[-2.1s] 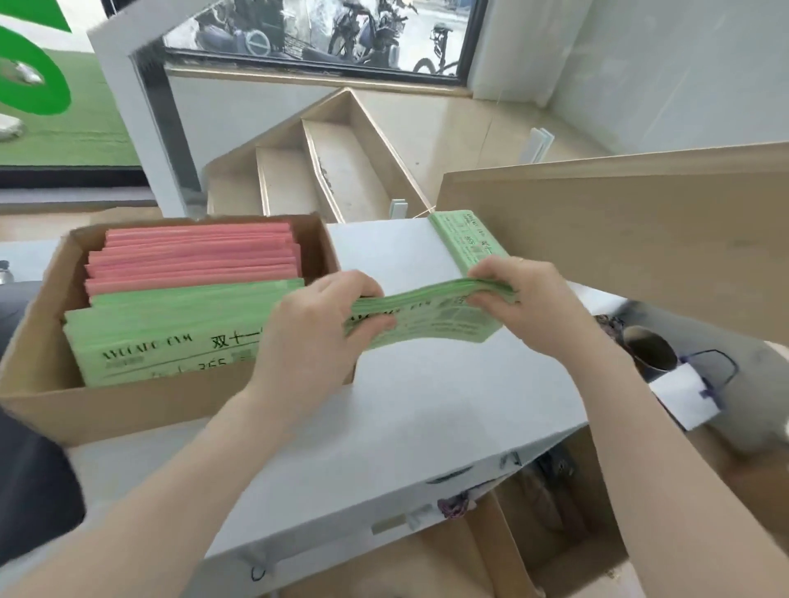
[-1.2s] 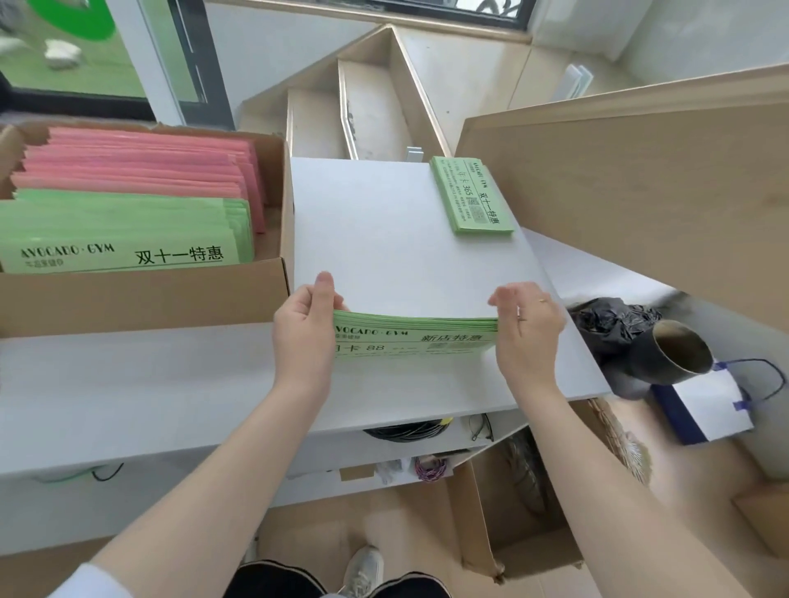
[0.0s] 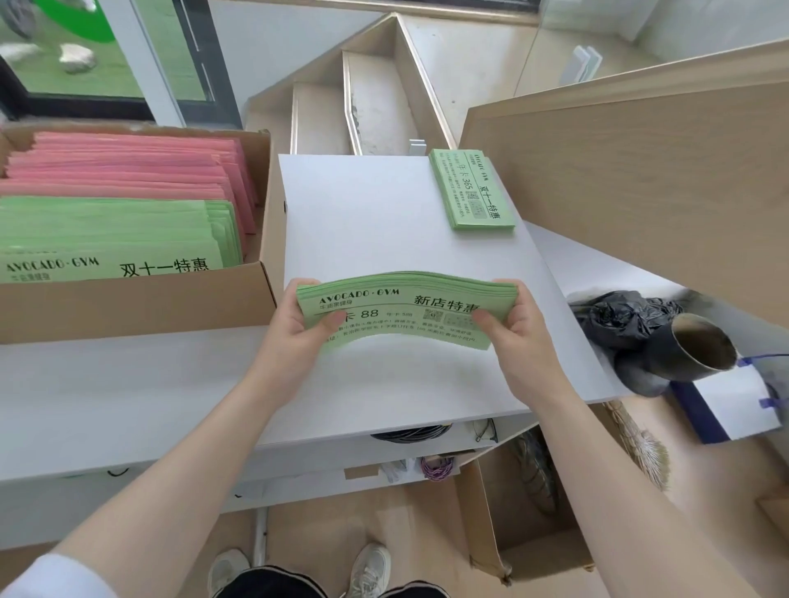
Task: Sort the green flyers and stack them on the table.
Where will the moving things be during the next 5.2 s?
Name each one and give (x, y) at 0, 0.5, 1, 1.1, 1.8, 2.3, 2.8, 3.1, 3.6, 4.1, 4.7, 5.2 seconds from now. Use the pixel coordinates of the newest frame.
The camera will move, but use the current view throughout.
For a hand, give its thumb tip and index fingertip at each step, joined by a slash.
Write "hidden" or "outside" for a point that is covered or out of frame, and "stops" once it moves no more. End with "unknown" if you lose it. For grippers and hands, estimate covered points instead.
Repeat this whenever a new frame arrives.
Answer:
green flyer stack (365 offer): (472, 189) (472, 189) (472, 189) hidden hidden hidden hidden hidden (461, 236) (491, 287) (496, 222) (494, 216)
green flyer bundle (88 offer): (406, 309) (425, 309) (459, 189) (470, 173) (475, 182) (476, 191) (473, 194) (469, 192) (477, 194) (507, 252) (492, 225) (490, 222)
left hand: (341, 314)/(332, 297) (363, 307)/(369, 281) (419, 168)/(410, 161) (447, 174)/(437, 152) (458, 184)/(465, 173) (443, 153)/(439, 142) (450, 140)/(460, 143) (444, 139)/(455, 146) (452, 148)/(448, 161) (480, 219)/(449, 219) (452, 196)/(434, 162) (443, 213)/(444, 174)
right hand: (474, 313)/(479, 292) (484, 307)/(497, 294) (508, 225)/(510, 209) (506, 205)/(511, 191) (495, 186)/(495, 189) (482, 182)/(504, 171) (472, 234)/(490, 180) (472, 231)/(493, 178) (481, 201)/(502, 198) (538, 255)/(560, 260) (531, 238)/(554, 209) (543, 232)/(566, 201)

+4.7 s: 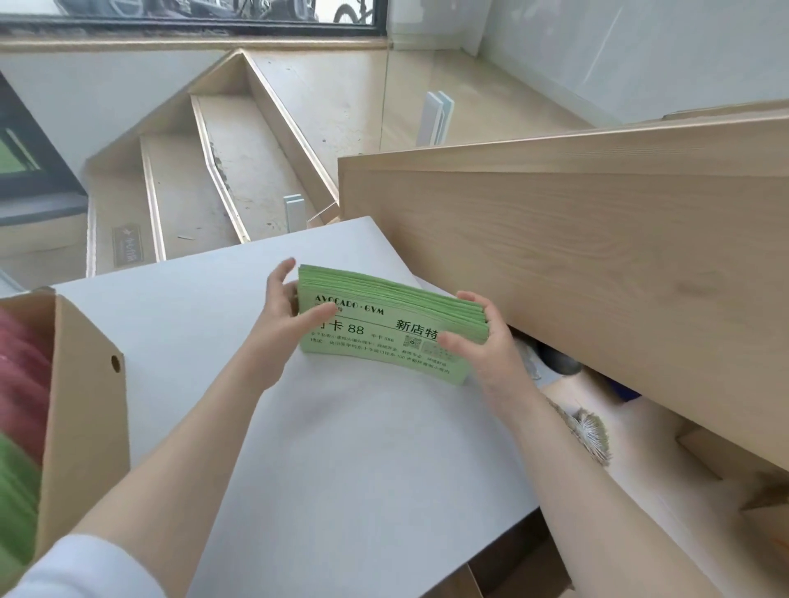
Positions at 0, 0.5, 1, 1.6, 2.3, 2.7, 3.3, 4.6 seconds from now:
green flyer stack (365 offer): (394, 302) (389, 286) hidden hidden hidden hidden hidden hidden
green flyer bundle (88 offer): (390, 328) (387, 319) (359, 284) (349, 268) (357, 262) (350, 281) stops
left hand: (335, 304)/(305, 261) (332, 316)/(320, 271) (297, 249)/(268, 246) (327, 260)/(317, 256) (336, 246)/(313, 244) (275, 361)/(290, 335) outside outside
right hand: (435, 335)/(450, 297) (446, 316)/(461, 282) (409, 290)/(429, 290) (387, 269)/(393, 258) (389, 281)/(389, 262) (358, 377)/(335, 373) outside outside

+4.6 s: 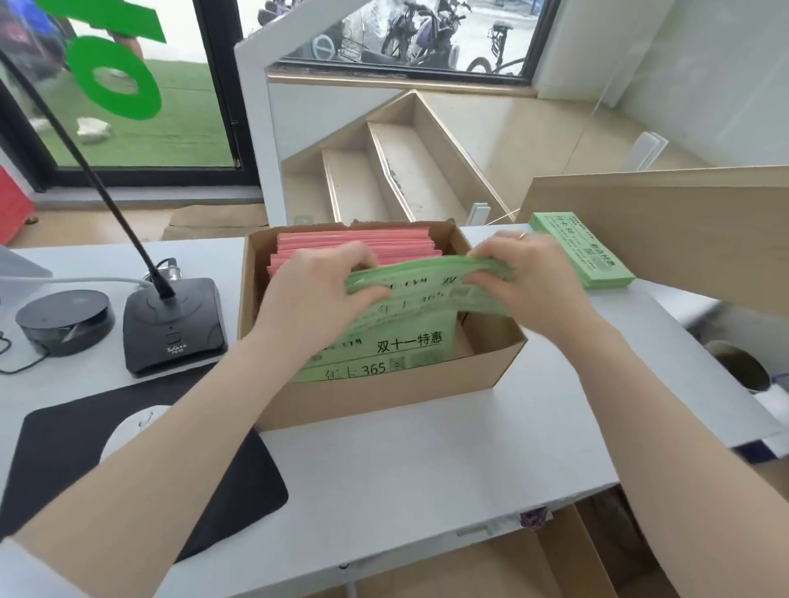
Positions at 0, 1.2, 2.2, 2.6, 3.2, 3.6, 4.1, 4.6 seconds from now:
green flyer bundle (365 offer): (425, 290) (635, 363) (619, 332) (622, 255) (589, 233) (582, 246) stops
left hand: (394, 282)/(378, 263) (582, 334)/(586, 344) (568, 323)/(571, 314) (602, 258)/(578, 237) (565, 226)/(567, 205) (562, 234)/(553, 223) (576, 228)/(543, 229) (615, 246)/(596, 231)
right hand: (461, 275)/(468, 264) (668, 351)/(681, 341) (676, 337)/(675, 331) (664, 283)/(666, 274) (620, 251)/(616, 251) (616, 256)/(620, 250) (612, 245)/(601, 236) (639, 270)/(629, 265)

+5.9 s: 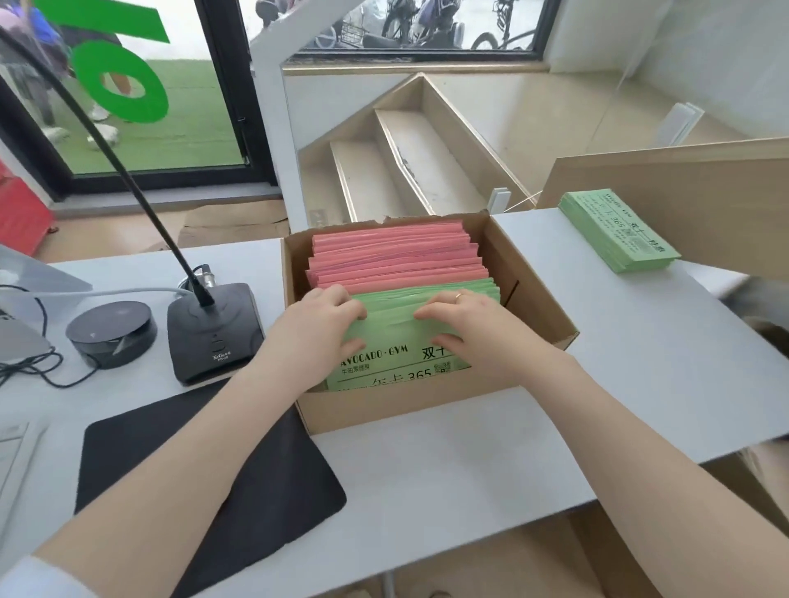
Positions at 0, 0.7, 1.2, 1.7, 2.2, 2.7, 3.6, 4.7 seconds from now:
green flyer bundle (365 offer): (397, 345) (417, 339) (637, 313) (652, 369) (660, 358) (632, 348) (576, 269) (566, 244)
left hand: (368, 334)/(366, 305) (393, 335)/(382, 308) (628, 320)/(649, 307) (639, 342)/(635, 356) (631, 363)/(635, 354) (591, 354)/(589, 332) (571, 257)/(570, 242) (584, 277)/(552, 254)
right hand: (432, 331)/(412, 308) (459, 315)/(457, 302) (709, 294)/(708, 274) (727, 348)/(731, 337) (739, 343)/(761, 336) (720, 338)/(721, 326) (626, 296)/(619, 288) (622, 275)/(630, 284)

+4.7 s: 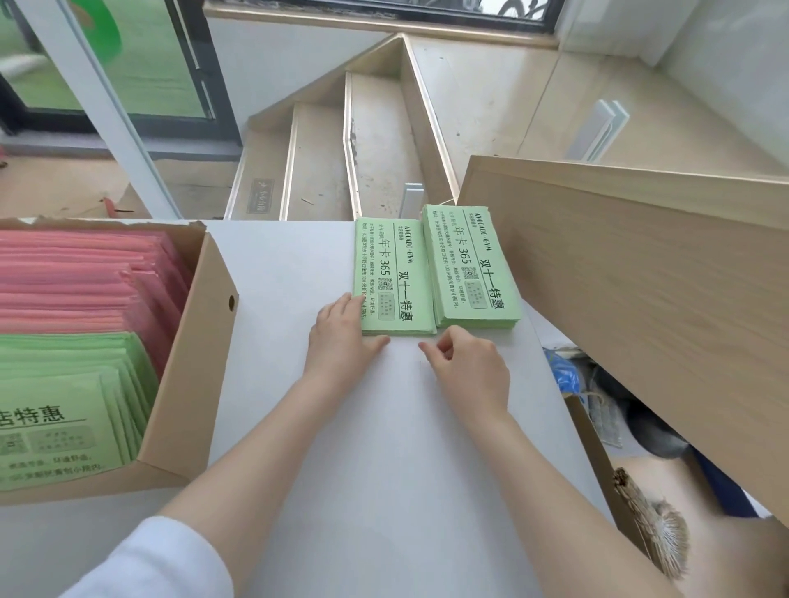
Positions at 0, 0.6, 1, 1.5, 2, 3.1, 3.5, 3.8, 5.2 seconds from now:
green flyer bundle (88 offer): (55, 425) (55, 425) (43, 398) (42, 427) (45, 420) (361, 481) (375, 471) (390, 450) (392, 245)
left hand: (384, 329)/(357, 289) (5, 382)/(31, 345) outside outside outside (275, 495)/(264, 485) (241, 451)/(260, 486) (240, 410)/(271, 444) (364, 241)/(374, 218)
right hand: (426, 337)/(439, 350) (86, 367)/(76, 373) outside/(11, 361) outside/(5, 416) (15, 446)/outside (450, 479)/(473, 416) (434, 485)/(441, 440) (458, 461)/(466, 424) (413, 311)/(411, 291)

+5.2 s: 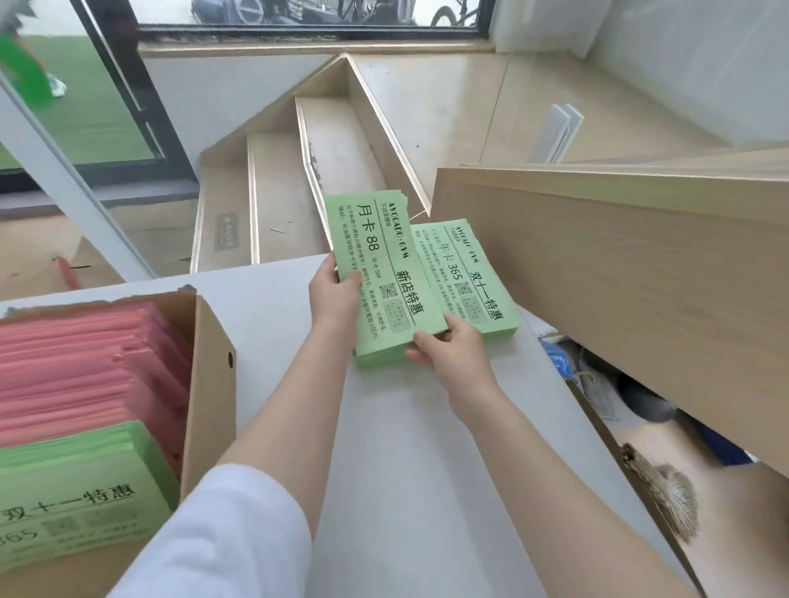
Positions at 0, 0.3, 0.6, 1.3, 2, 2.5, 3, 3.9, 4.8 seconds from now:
green flyer bundle (88 offer): (383, 274) (385, 293) stops
green flyer bundle (365 offer): (74, 499) (74, 499) (74, 499) (74, 499) (7, 509) (53, 512) (53, 503) (70, 488) (405, 516)
left hand: (355, 275)/(362, 251) (356, 284)/(362, 268) (359, 315)/(371, 298) (292, 444)/(317, 433) outside outside outside outside (323, 592)/(301, 581)
right hand: (418, 338)/(411, 318) (426, 350)/(425, 340) (439, 358)/(431, 360) (361, 419)/(354, 423) outside outside outside outside/(9, 484) (468, 573)/(477, 533)

